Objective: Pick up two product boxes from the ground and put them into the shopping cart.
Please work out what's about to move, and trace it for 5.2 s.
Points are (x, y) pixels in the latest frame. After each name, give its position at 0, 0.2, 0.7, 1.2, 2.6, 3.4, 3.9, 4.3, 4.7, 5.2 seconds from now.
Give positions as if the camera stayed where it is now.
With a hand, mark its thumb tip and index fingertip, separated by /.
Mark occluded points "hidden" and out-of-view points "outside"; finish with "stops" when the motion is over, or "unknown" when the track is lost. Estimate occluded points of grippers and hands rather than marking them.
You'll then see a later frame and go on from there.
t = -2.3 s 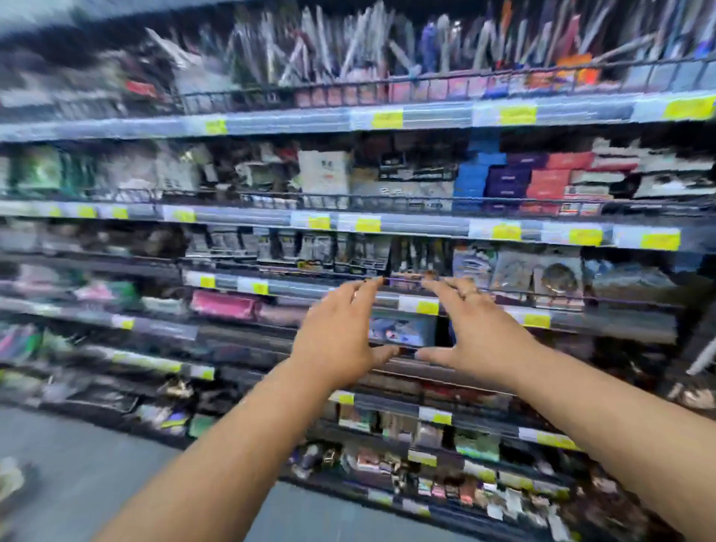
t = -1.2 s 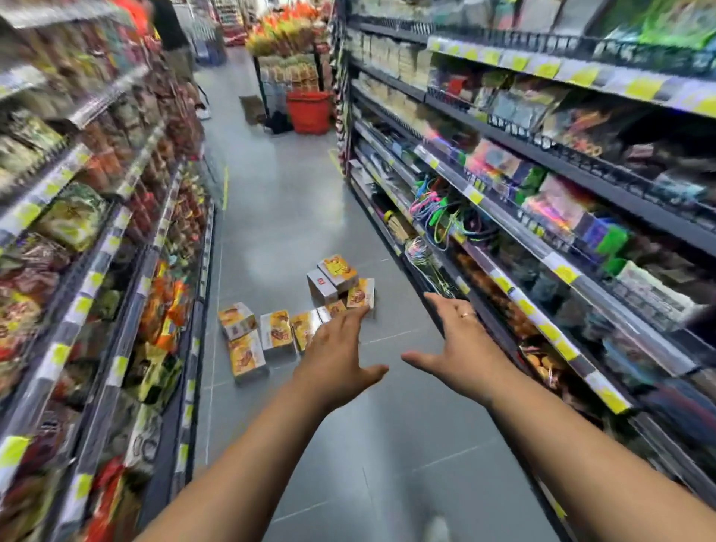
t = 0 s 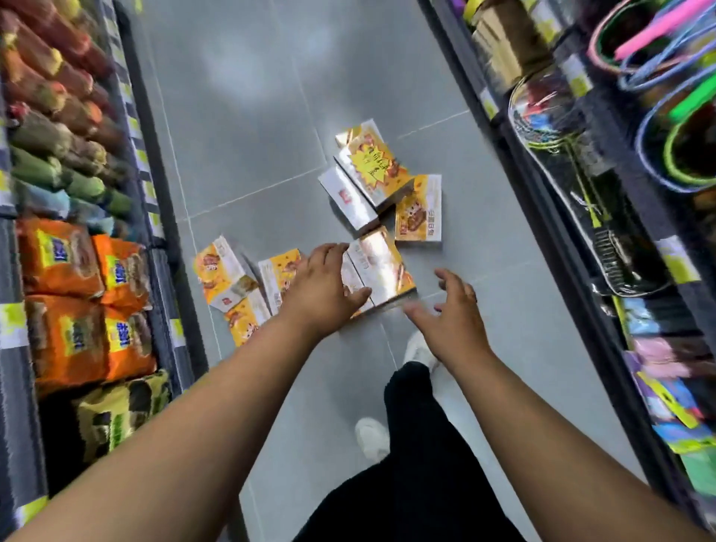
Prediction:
left hand: (365, 289)/(340, 245) (359, 261)/(341, 234) (358, 255)/(350, 238) (370, 254)/(362, 243) unknown
right hand: (403, 306)/(432, 271) (413, 278)/(436, 263) (396, 281)/(422, 278) (398, 283)/(414, 281) unknown

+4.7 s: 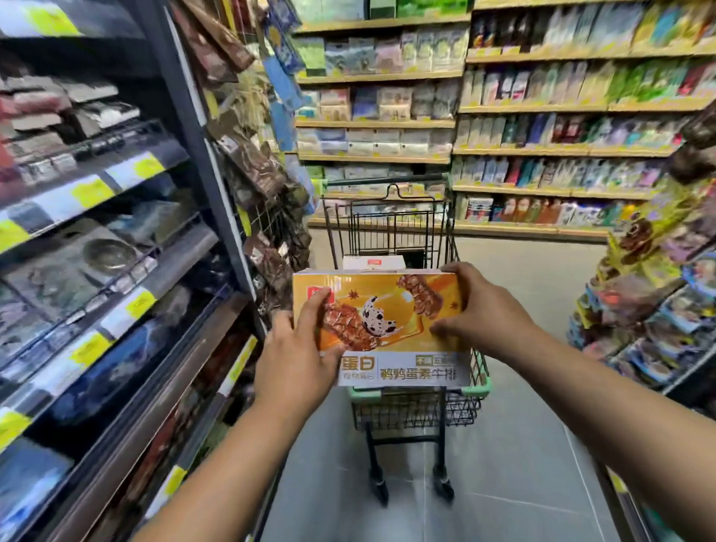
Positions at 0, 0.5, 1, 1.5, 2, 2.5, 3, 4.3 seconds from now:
yellow and white snack box: (381, 329) (387, 254) (385, 268) (376, 281) (378, 282) (383, 262) (383, 262) hidden
left hand: (345, 333)/(321, 277) (366, 263)/(352, 235) (383, 279)/(360, 267) (374, 297)/(356, 288) (376, 297)/(358, 287) (375, 271)/(354, 249) (299, 242)/(262, 197) unknown
right hand: (426, 323)/(437, 264) (411, 251)/(422, 228) (406, 276)/(409, 254) (395, 291)/(401, 273) (392, 293)/(400, 277) (380, 273)/(388, 250) (299, 248)/(290, 202) unknown

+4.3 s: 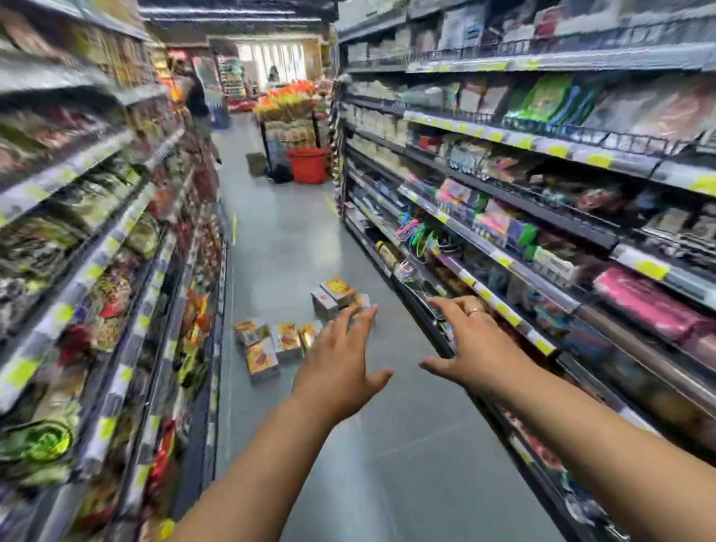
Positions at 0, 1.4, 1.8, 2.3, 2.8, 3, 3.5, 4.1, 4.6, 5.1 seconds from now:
yellow and white snack box: (324, 302) (324, 302) (324, 302) (324, 302) (322, 301) (323, 301) (319, 265) (334, 177) (375, 170) (447, 188)
left hand: (392, 364)/(372, 297) (292, 230)/(288, 216) (306, 242)/(303, 233) (313, 283)/(309, 279) (312, 304)/(307, 296) (311, 303)/(308, 297) (310, 263)/(304, 260) (328, 168)/(327, 164) (372, 160)/(376, 147) (456, 173)/(468, 152)
right hand: (414, 364)/(424, 297) (303, 234)/(315, 222) (315, 249)/(328, 244) (322, 298)/(339, 295) (321, 315)/(338, 312) (323, 313)/(337, 310) (320, 273)/(334, 272) (341, 177)/(354, 180) (378, 163)/(395, 165) (456, 187)/(478, 192)

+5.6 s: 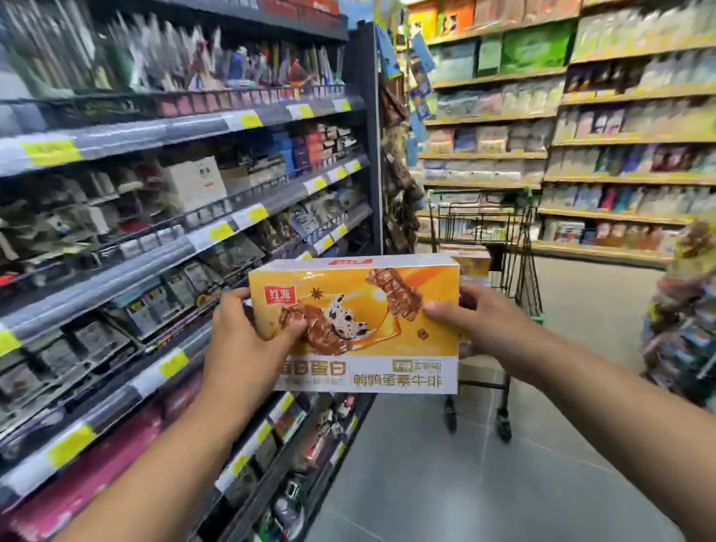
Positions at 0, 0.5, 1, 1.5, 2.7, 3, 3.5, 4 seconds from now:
yellow and white snack box: (356, 325) (469, 235) (468, 212) (475, 231) (471, 266) (473, 270) (473, 270) hidden
left hand: (303, 318)/(255, 289) (435, 236)/(406, 219) (445, 217)/(435, 198) (457, 232)/(448, 226) (456, 275)/(450, 267) (457, 244)/(448, 235) (427, 185)/(412, 166) (385, 137)/(366, 96)
right hand: (425, 304)/(421, 289) (503, 233)/(509, 220) (484, 225)/(500, 202) (494, 244)/(501, 228) (485, 276)/(487, 263) (478, 246)/(481, 234) (433, 183)/(429, 163) (396, 133)/(382, 99)

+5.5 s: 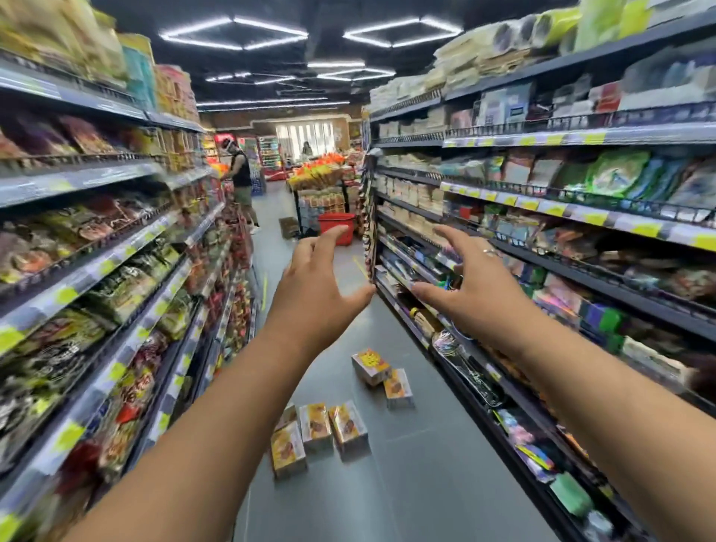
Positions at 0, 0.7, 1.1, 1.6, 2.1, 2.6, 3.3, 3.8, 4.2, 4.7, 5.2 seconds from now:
yellow and white snack box: (286, 417) (286, 417) (286, 417) (286, 417) (286, 417) (275, 415) (282, 418) (282, 366) (288, 314) (298, 283) (321, 268)
left hand: (372, 279)/(344, 222) (308, 262)/(287, 238) (296, 277)/(283, 259) (308, 304)/(299, 294) (286, 355)/(277, 349) (272, 403)/(262, 400) (270, 407)/(266, 410) (272, 352)/(266, 354) (275, 301)/(272, 297) (280, 257)/(279, 259) (297, 233)/(296, 233)
right hand: (405, 280)/(429, 221) (322, 260)/(326, 230) (304, 273)/(312, 255) (313, 306)/(319, 296) (289, 355)/(294, 348) (278, 403)/(290, 395) (278, 400)/(290, 403) (281, 351)/(291, 355) (287, 301)/(296, 305) (312, 257)/(324, 257) (336, 242)/(339, 242)

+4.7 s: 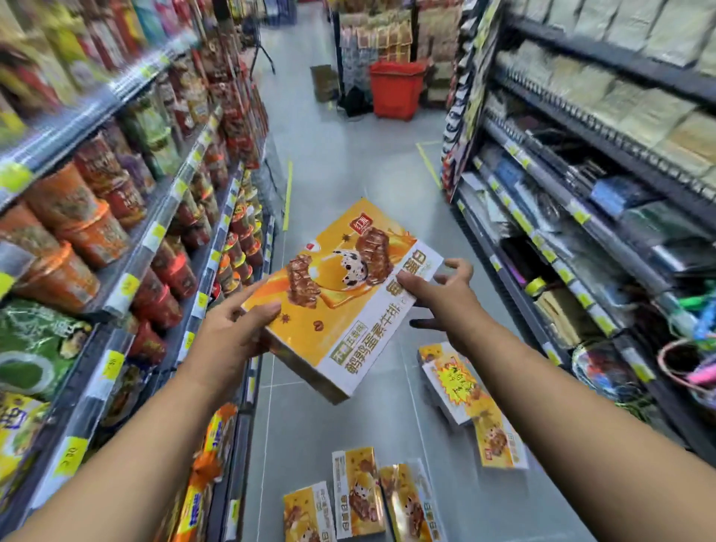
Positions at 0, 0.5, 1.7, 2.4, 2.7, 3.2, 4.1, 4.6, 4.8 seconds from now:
yellow and white snack box: (345, 296) (432, 295) hidden hidden hidden hidden hidden hidden hidden
left hand: (280, 310)/(283, 283) (365, 253)/(354, 220) unknown
right hand: (402, 276)/(436, 262) (558, 289)/(540, 256) unknown

